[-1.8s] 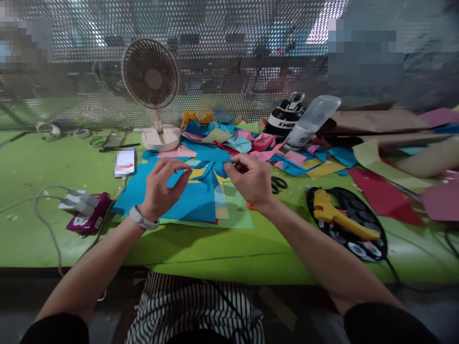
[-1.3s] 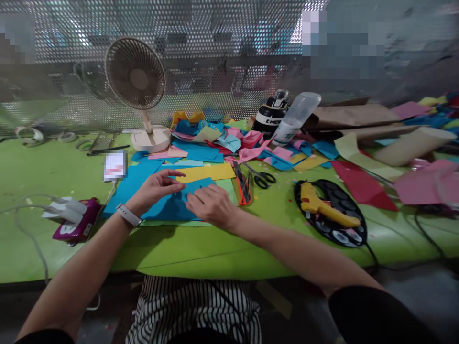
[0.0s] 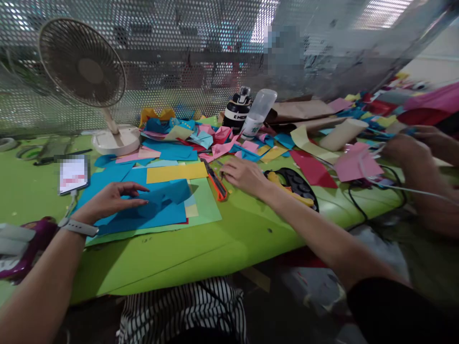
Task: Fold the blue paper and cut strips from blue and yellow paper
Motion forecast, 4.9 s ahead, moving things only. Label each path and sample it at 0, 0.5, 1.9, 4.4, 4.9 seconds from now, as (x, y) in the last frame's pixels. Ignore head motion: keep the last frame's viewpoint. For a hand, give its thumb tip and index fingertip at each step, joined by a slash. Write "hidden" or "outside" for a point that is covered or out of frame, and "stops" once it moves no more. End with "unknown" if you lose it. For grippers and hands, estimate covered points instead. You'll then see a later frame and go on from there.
folded blue paper strip: (162, 197) (161, 196) (155, 191) (152, 194) (156, 196)
yellow hot glue gun: (290, 192) (290, 192) (290, 192) (284, 185) (211, 181)
orange utility knife: (217, 182) (215, 181) (234, 168) stops
black-handled scissors: (224, 171) (233, 174) stops
thin metal tweezers: hidden hidden (215, 178) (196, 198) (196, 198)
left hand: (146, 202)/(147, 193) (144, 196)/(145, 191) (140, 195)/(138, 193) (135, 203)/(135, 194) (136, 205)/(137, 197)
right hand: (223, 174)/(220, 174) (211, 182)/(217, 174) (211, 192)/(201, 168) (287, 193)/(287, 184) (206, 197)/(212, 194)

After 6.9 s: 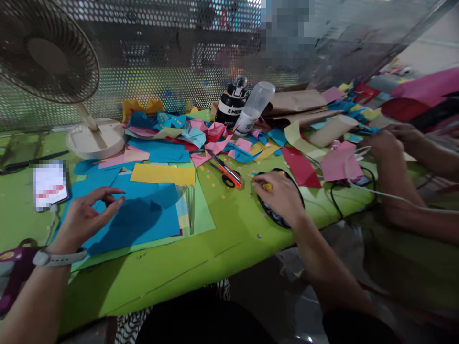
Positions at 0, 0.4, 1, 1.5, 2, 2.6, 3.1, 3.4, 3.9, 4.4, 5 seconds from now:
folded blue paper strip: (149, 206) (151, 203) (157, 208) (147, 216) (153, 217) (158, 221) (151, 219) stops
yellow paper strip: (164, 175) (164, 175) (164, 176) (165, 170) (161, 155) (142, 181) (147, 174) (145, 178) (140, 178) (126, 171) (126, 173)
yellow hot glue gun: (268, 187) (279, 190) stops
right hand: (257, 183)/(255, 180) (198, 180)/(198, 175) (187, 181)/(187, 169) (192, 169)/(193, 169) (164, 159)/(169, 157) (156, 171)/(152, 172) (162, 170)/(159, 172) (158, 171)/(157, 170) (143, 160)/(141, 163) (145, 155)/(145, 158) (167, 180)/(165, 166)

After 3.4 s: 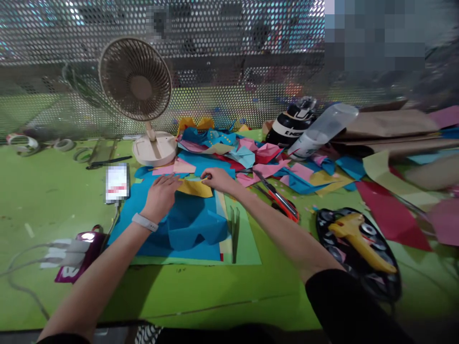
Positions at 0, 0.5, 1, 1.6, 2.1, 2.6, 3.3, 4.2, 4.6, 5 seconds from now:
folded blue paper strip: (197, 229) (197, 229) (197, 229) (197, 229) (205, 235) (195, 200) stops
yellow paper strip: (192, 187) (187, 186) (177, 178) (178, 181) (178, 179) (178, 179) (179, 181) (174, 179) (177, 172) (204, 200)
thin metal tweezers: (235, 232) (235, 232) (235, 232) (235, 232) (235, 232) (235, 232) (235, 232) (249, 241) (258, 218) (258, 218)
left hand: (172, 188)/(183, 180) (171, 193)/(179, 188) (164, 185)/(168, 181) (172, 191)/(174, 178) (202, 232)/(202, 210) (188, 216)/(181, 213) (180, 190)/(177, 172) (171, 186)/(172, 178) (166, 173)/(168, 164) (182, 203)/(195, 190)
right hand: (203, 182)/(201, 180) (191, 169)/(188, 171) (194, 165)/(192, 167) (215, 194)/(212, 178) (235, 220)/(234, 198) (290, 219)/(286, 218) (241, 237)/(237, 215) (228, 234)/(226, 210) (205, 260)/(191, 238) (212, 230)/(204, 221)

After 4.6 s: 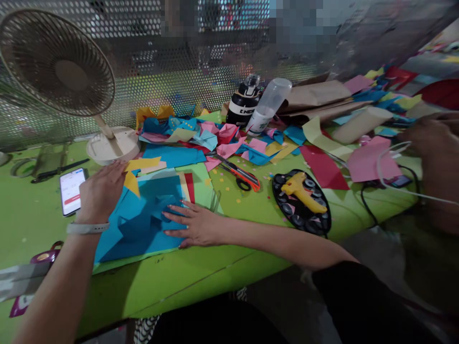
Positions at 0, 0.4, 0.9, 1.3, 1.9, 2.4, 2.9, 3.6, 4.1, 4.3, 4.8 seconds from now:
yellow paper strip: (136, 170) (165, 192) (160, 219) (182, 227) (173, 221) (170, 219) stops
left hand: (125, 173)/(127, 163) (143, 200)/(155, 184) (139, 236)/(159, 217) (153, 243)/(168, 231) (149, 240)/(159, 227) (159, 237)/(163, 232) (156, 233)/(156, 234) (174, 247)/(170, 219) (196, 264)/(181, 220) (195, 262)/(182, 218) unknown
right hand: (181, 249)/(165, 232) (182, 219)/(174, 213) (197, 228)/(186, 228) (211, 222)/(199, 221) (200, 220)/(194, 220) (192, 225)/(192, 224) (187, 222)/(194, 223) stops

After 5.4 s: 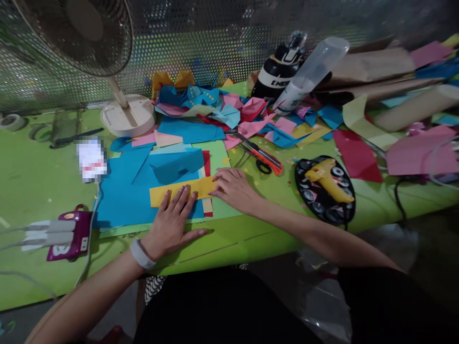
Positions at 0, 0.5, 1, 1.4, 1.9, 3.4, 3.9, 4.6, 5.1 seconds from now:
right hand: (209, 190)/(217, 192) (197, 227)/(193, 193) (200, 223)/(197, 190) (204, 221)/(203, 190) unknown

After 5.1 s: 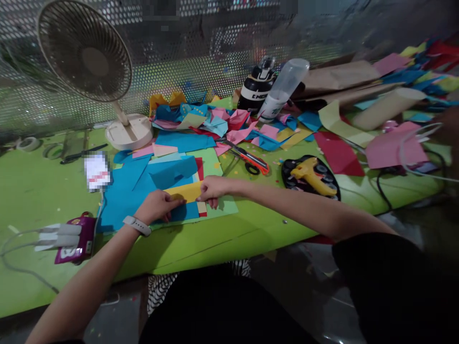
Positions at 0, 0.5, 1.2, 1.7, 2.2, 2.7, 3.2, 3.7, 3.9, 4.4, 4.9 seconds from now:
yellow paper strip: (184, 193) (189, 192) (187, 195) (184, 198) (183, 196) (181, 195) (181, 194) (178, 193) (180, 193) (173, 193) (173, 192)
orange utility knife: (251, 160) (251, 160) (251, 160) (251, 160) (251, 160) (251, 160) (251, 160) (246, 152) (246, 153) (235, 183) (235, 187)
left hand: (187, 201)/(171, 212) (190, 202)/(172, 214) (191, 206)/(175, 216) (160, 215)/(143, 229) (199, 223)/(190, 194) (204, 231)/(199, 195) (204, 230)/(200, 195) (201, 228)/(197, 193) (201, 227)/(197, 192) (192, 228)/(190, 192) (203, 229)/(201, 191)
right hand: (193, 206)/(206, 203) (211, 200)/(225, 197) (212, 203)/(226, 199) (212, 204)/(226, 200) (213, 203)/(226, 199) (197, 202)/(211, 204) (216, 198)/(233, 199) (252, 159)/(257, 155) (248, 158)/(250, 152) (249, 185)/(238, 178) (249, 188)/(236, 186)

